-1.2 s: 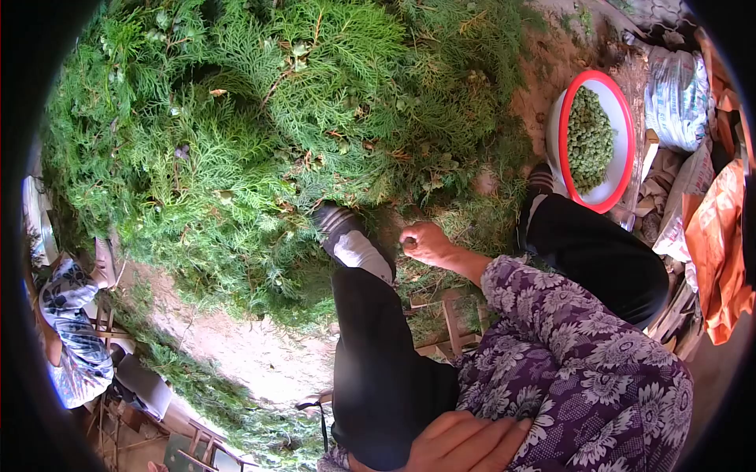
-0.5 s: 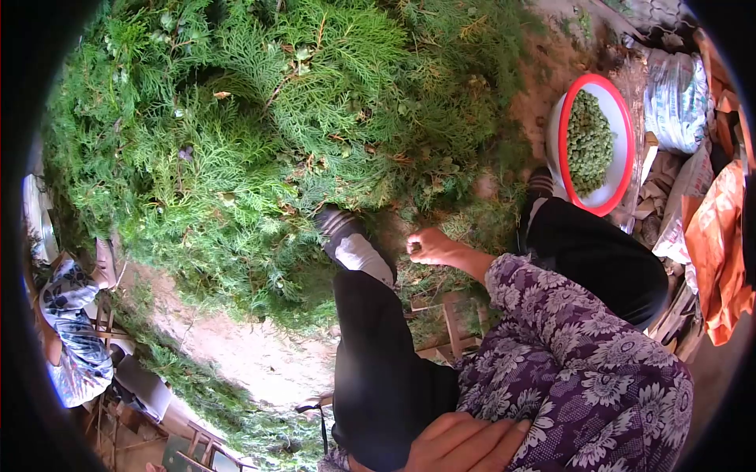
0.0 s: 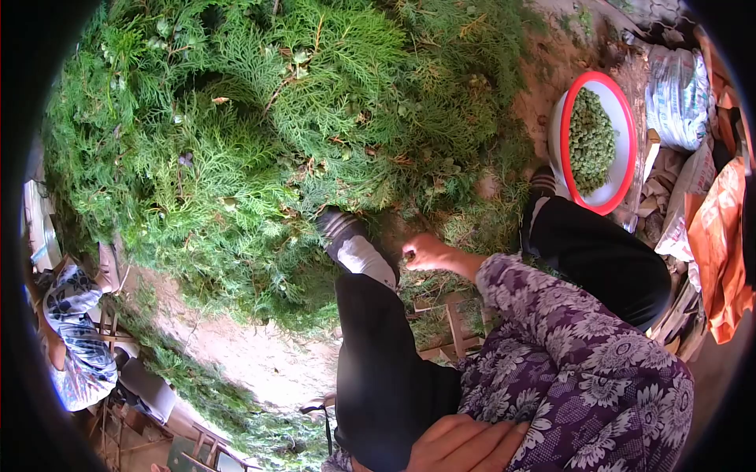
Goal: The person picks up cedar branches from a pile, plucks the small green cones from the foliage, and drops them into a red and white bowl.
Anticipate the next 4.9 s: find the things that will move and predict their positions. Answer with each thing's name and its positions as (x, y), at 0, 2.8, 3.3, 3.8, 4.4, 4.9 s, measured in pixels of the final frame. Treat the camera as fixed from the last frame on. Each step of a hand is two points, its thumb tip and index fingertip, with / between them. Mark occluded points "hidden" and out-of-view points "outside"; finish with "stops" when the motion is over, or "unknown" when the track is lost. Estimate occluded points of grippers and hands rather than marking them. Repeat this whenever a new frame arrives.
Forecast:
bright green fan-shaped cedar sprig: hidden hidden hidden (338, 70) (338, 70) (324, 83)

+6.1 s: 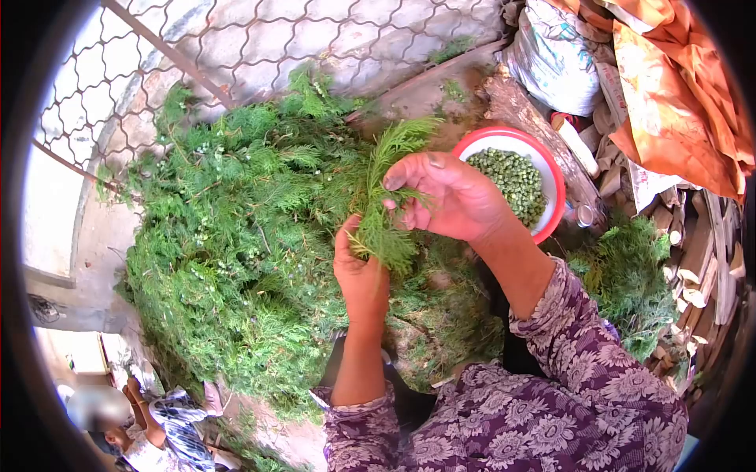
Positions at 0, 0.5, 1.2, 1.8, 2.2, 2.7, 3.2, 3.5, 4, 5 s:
bright green fan-shaped cedar sprig: (387, 201) (377, 184) (328, 177) (334, 187) (336, 182) (354, 198) (322, 195) (320, 197) (319, 196) (326, 196)
left hand: (391, 239)/(356, 213) (422, 225)/(419, 210) (388, 221)/(387, 210) (369, 223)/(365, 214) (374, 227)/(372, 217) (379, 230)/(379, 218) (366, 238)/(359, 228) (362, 239)/(355, 228) (355, 242)/(346, 233) (360, 248)/(351, 235)
right hand: (433, 155)/(396, 180) (454, 133)/(411, 133) (387, 211)/(405, 213) (409, 175)/(402, 170) (398, 198)/(400, 187) (392, 213)/(397, 205) (402, 197)/(404, 196) (374, 228)/(379, 228) (384, 221)/(387, 217) (385, 227)/(373, 214)

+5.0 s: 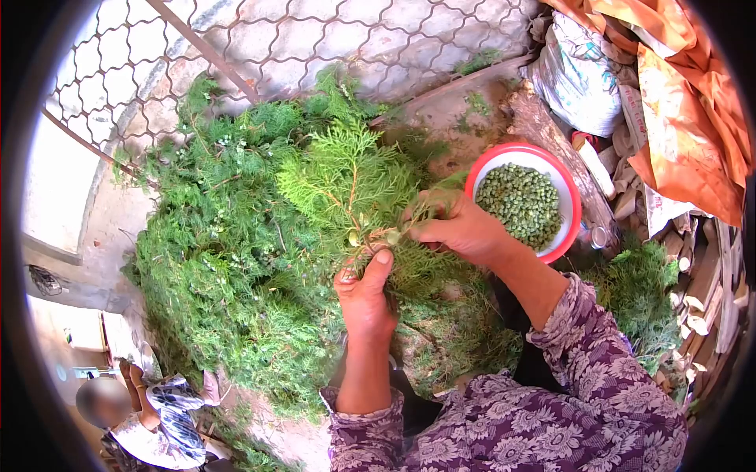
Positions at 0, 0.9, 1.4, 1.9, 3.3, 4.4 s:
bright green fan-shaped cedar sprig: (357, 198) (357, 185) (369, 203) (379, 179) (399, 230) (385, 242)
left hand: (388, 253)/(380, 239) (407, 252)/(404, 241) (397, 252)/(391, 244) (406, 252)/(402, 244) (402, 262)/(390, 248) (378, 267)/(368, 251)
right hand: (415, 234)/(403, 220) (410, 238)/(413, 234) (471, 178)/(467, 171) (445, 208)/(444, 190) (419, 231)/(408, 235) (439, 242)/(421, 249)

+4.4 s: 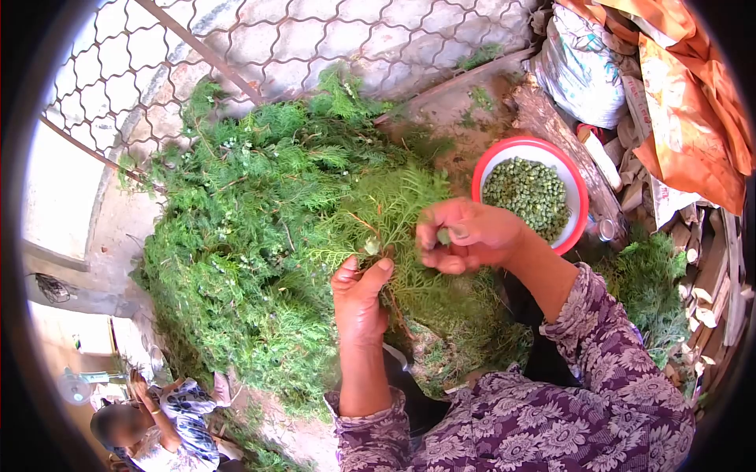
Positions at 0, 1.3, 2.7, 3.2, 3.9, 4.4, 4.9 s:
bright green fan-shaped cedar sprig: (396, 236) (406, 257) (555, 141) (645, 272) stops
left hand: (389, 263)/(378, 247) (434, 286)/(436, 280) (387, 286)/(382, 269) (265, 282)/(276, 275) (281, 274)/(291, 270) (393, 257)/(396, 257) (339, 247)/(320, 240)
right hand: (449, 234)/(432, 243) (425, 259)/(435, 266) (555, 200)/(553, 198) (648, 305)/(656, 298) (456, 288)/(455, 271) (472, 261)/(474, 244) (470, 281)/(470, 265)

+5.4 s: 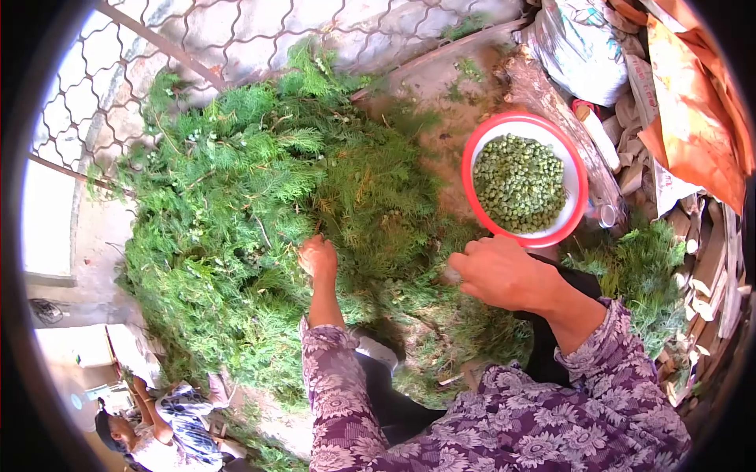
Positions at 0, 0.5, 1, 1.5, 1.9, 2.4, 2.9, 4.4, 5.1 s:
dark green cedar branch with cone clusters: (360, 218) (343, 240) (365, 256) (368, 292) (397, 307) (392, 281) (432, 267) (438, 273) (479, 326)
left hand: (328, 241)/(318, 237) (290, 233)/(290, 232) (269, 245)/(272, 240) (245, 252)/(275, 259) (278, 252)/(316, 266) (326, 241)/(321, 227) (405, 281)/(411, 239) (424, 279)/(428, 266) (433, 328)/(434, 306)
right hand: (470, 288)/(470, 269) (480, 264)/(483, 248) (481, 234)/(478, 208) (439, 225)/(424, 199) (411, 291)/(396, 263) (424, 268)/(421, 257) (438, 262)/(432, 256) (432, 289)/(432, 254) (456, 332)/(446, 315)

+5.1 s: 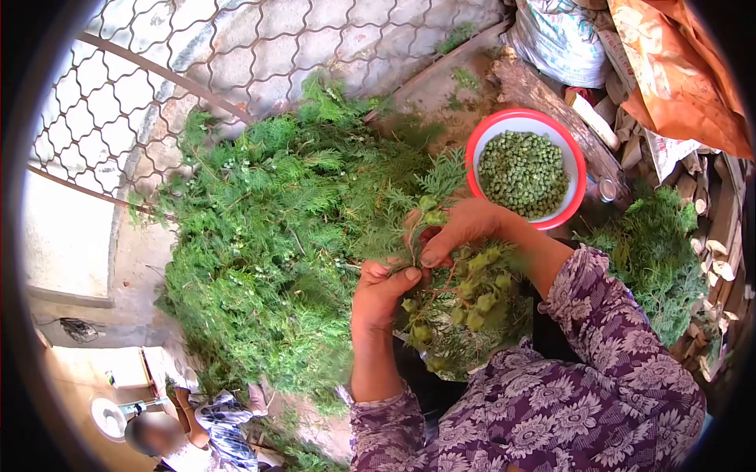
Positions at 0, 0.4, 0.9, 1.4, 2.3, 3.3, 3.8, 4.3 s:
dark green cedar branch with cone clusters: (455, 271) (454, 264) (451, 248) (440, 242) (414, 233) (412, 249) (404, 254) (409, 264)
left hand: (417, 273)/(417, 256) (415, 266)/(416, 259) (402, 256)/(407, 250) (402, 245)/(405, 239) (415, 243)/(411, 231) (392, 246)/(391, 249) (403, 245)/(405, 246) (397, 249)/(395, 249)
right hand: (426, 265)/(422, 258) (425, 251)/(419, 248) (445, 163)/(443, 165) (448, 160)/(437, 158) (413, 208)/(419, 214) (410, 234)/(419, 242) (403, 242)/(411, 234) (407, 235)/(413, 249)

